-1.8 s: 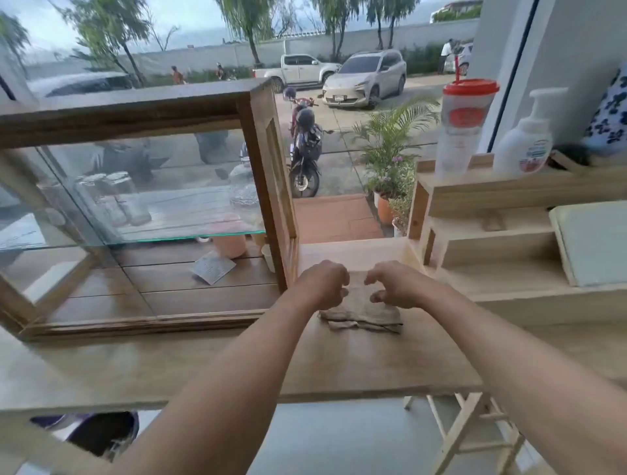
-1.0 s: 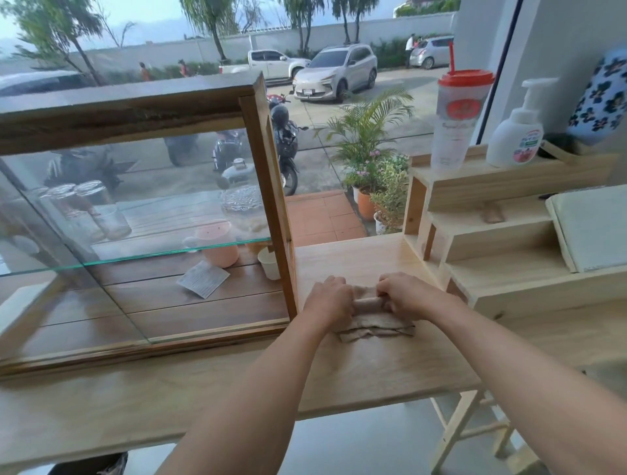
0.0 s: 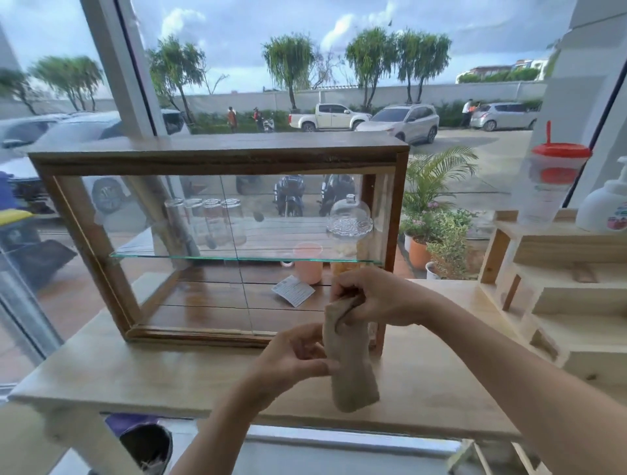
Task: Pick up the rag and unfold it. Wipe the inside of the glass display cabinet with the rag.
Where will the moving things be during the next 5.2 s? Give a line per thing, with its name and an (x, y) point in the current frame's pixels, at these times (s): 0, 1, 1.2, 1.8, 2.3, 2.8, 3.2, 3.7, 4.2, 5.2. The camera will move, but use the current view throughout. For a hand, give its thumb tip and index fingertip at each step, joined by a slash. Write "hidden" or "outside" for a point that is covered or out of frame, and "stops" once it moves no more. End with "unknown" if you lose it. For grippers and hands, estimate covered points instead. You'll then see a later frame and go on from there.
brown cloth rag: (349, 355) (316, 214) (341, 230) (342, 247) (337, 219) (315, 195) (332, 223) (321, 222) (357, 238) (298, 247)
left hand: (346, 365)/(349, 341) (299, 236)/(313, 212) (320, 251)/(341, 226) (341, 269)/(362, 248) (334, 241)/(355, 210) (302, 211)/(318, 191) (331, 240)/(350, 217) (314, 249)/(323, 223) (349, 257)/(365, 234) (312, 273)/(309, 241)
right hand: (342, 327)/(343, 312) (342, 332)/(377, 290) (344, 328)/(375, 293) (348, 335)/(376, 306) (347, 335)/(374, 306) (348, 336)/(374, 309) (348, 336)/(375, 308) (349, 336)/(376, 310) stops

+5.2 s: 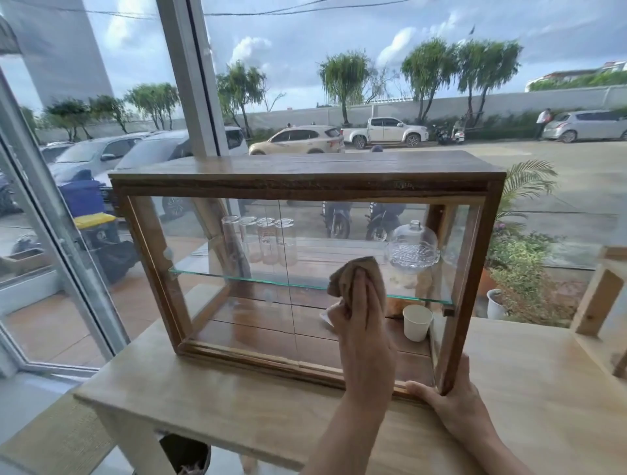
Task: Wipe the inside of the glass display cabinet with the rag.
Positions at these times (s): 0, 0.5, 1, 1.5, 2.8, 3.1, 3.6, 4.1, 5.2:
brown cloth rag: (357, 282) (316, 229) (343, 274) (365, 248) (332, 269) (340, 278) (355, 320) (367, 354) (347, 338)
left hand: (370, 311)/(369, 275) (325, 267)/(319, 229) (354, 304)/(349, 269) (362, 281)/(367, 246) (330, 300)/(338, 266) (330, 299)/(349, 275) (353, 335)/(378, 319) (365, 370)/(388, 362) (339, 356)/(371, 341)
right hand: (407, 390)/(441, 363) (406, 389)/(440, 366) (406, 388)/(441, 367) (407, 386)/(441, 357) (407, 386)/(440, 362) (407, 386)/(440, 360) (431, 345)/(450, 316) (420, 314)/(455, 282) (428, 314)/(454, 281)

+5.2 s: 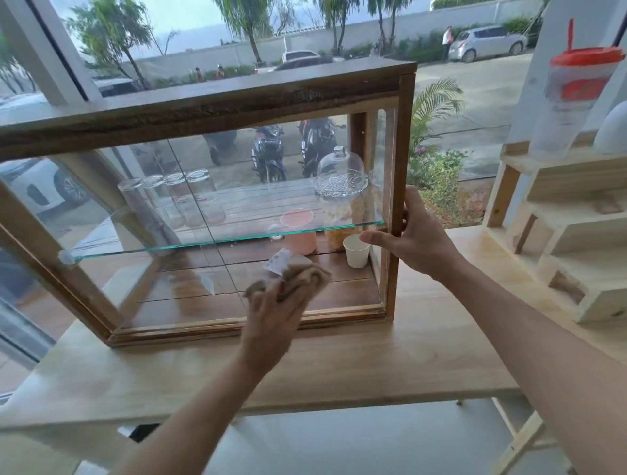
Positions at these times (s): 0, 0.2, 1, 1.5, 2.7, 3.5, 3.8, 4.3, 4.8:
brown cloth rag: (292, 281) (308, 270) (306, 276) (277, 279) (273, 282) (285, 316) (258, 316) (300, 312) (251, 259)
left hand: (287, 300)/(315, 278) (312, 284)/(332, 266) (299, 299)/(313, 271) (287, 320)/(278, 277) (295, 301)/(269, 276) (296, 319)/(268, 304) (276, 320)/(258, 307) (306, 305)/(299, 304) (273, 282)/(269, 265)
right hand: (364, 237)/(384, 199) (365, 238)/(385, 200) (364, 237)/(386, 200) (355, 308)/(379, 263) (357, 307)/(383, 281) (357, 307)/(383, 277) (357, 307)/(382, 274) stops

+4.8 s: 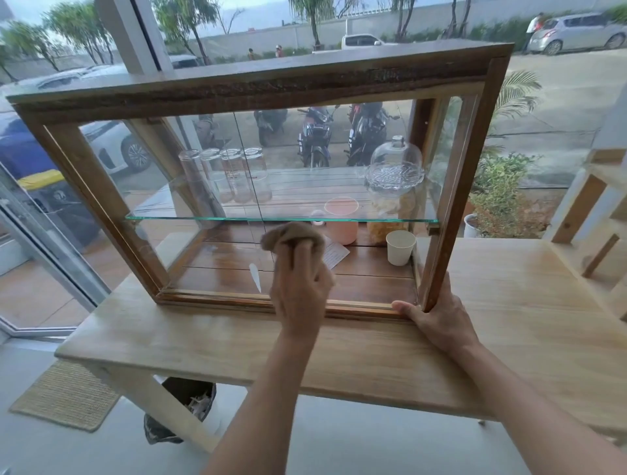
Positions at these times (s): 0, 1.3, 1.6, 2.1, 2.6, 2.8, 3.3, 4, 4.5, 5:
brown cloth rag: (293, 241) (380, 265) (323, 215) (335, 239) (242, 241) (201, 248) (213, 287) (238, 275) (229, 291) (251, 291)
left hand: (312, 267)/(309, 250) (390, 285)/(407, 267) (331, 243)/(342, 205) (340, 278)/(353, 234) (247, 272)/(244, 234) (202, 279)/(207, 244) (204, 302)/(226, 294) (233, 287)/(250, 282) (225, 301)/(240, 294) (243, 303)/(264, 297)
right hand: (394, 304)/(423, 271) (396, 304)/(423, 278) (396, 305)/(423, 284) (395, 304)/(423, 286) (341, 332)/(366, 335) (277, 353)/(302, 296) (243, 356)/(277, 282) (229, 355)/(271, 284) stops

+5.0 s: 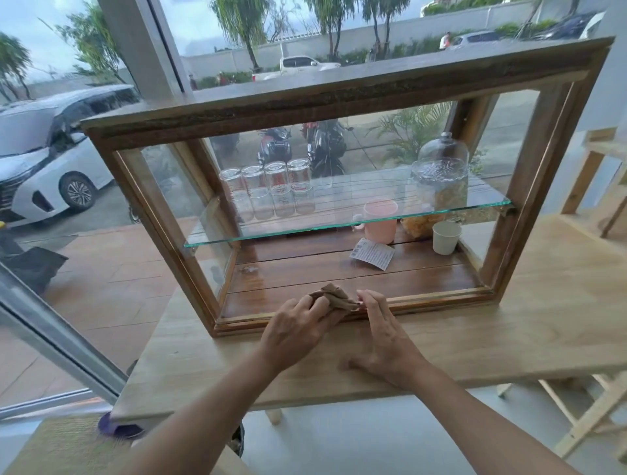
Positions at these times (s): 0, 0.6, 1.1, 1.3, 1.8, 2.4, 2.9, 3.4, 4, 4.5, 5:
brown cloth rag: (335, 300) (314, 247) (231, 212) (314, 231) (232, 167) (288, 237) (212, 239) (257, 305) (266, 307) (228, 316) (268, 295)
left hand: (330, 313)/(349, 303) (311, 262)/(321, 249) (249, 235)/(244, 204) (307, 249)/(322, 224) (249, 199)/(241, 164) (306, 255)/(300, 221) (239, 255)/(211, 232) (277, 299)/(239, 296) (285, 299)/(248, 300) (246, 311)/(214, 314) (294, 305)/(264, 280)
right hand: (335, 366)/(355, 289) (335, 366)/(355, 289) (325, 367)/(356, 289) (325, 366)/(356, 289) (323, 364)/(355, 291) (327, 366)/(357, 292) (323, 365)/(355, 292) (324, 362)/(354, 293) (328, 361)/(354, 293) (323, 362)/(354, 292) (322, 360)/(354, 293)

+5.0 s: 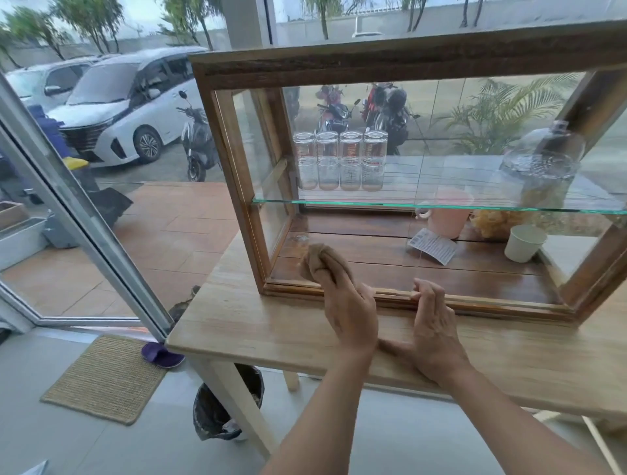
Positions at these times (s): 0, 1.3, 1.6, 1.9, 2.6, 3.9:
brown cloth rag: (323, 264) (329, 278) (380, 281) (374, 278) (343, 226) (387, 194)
left hand: (348, 280)/(323, 249) (319, 279)/(337, 282) (367, 283)/(378, 285) (366, 286)/(378, 285) (337, 248)/(357, 225) (387, 213)/(398, 193)

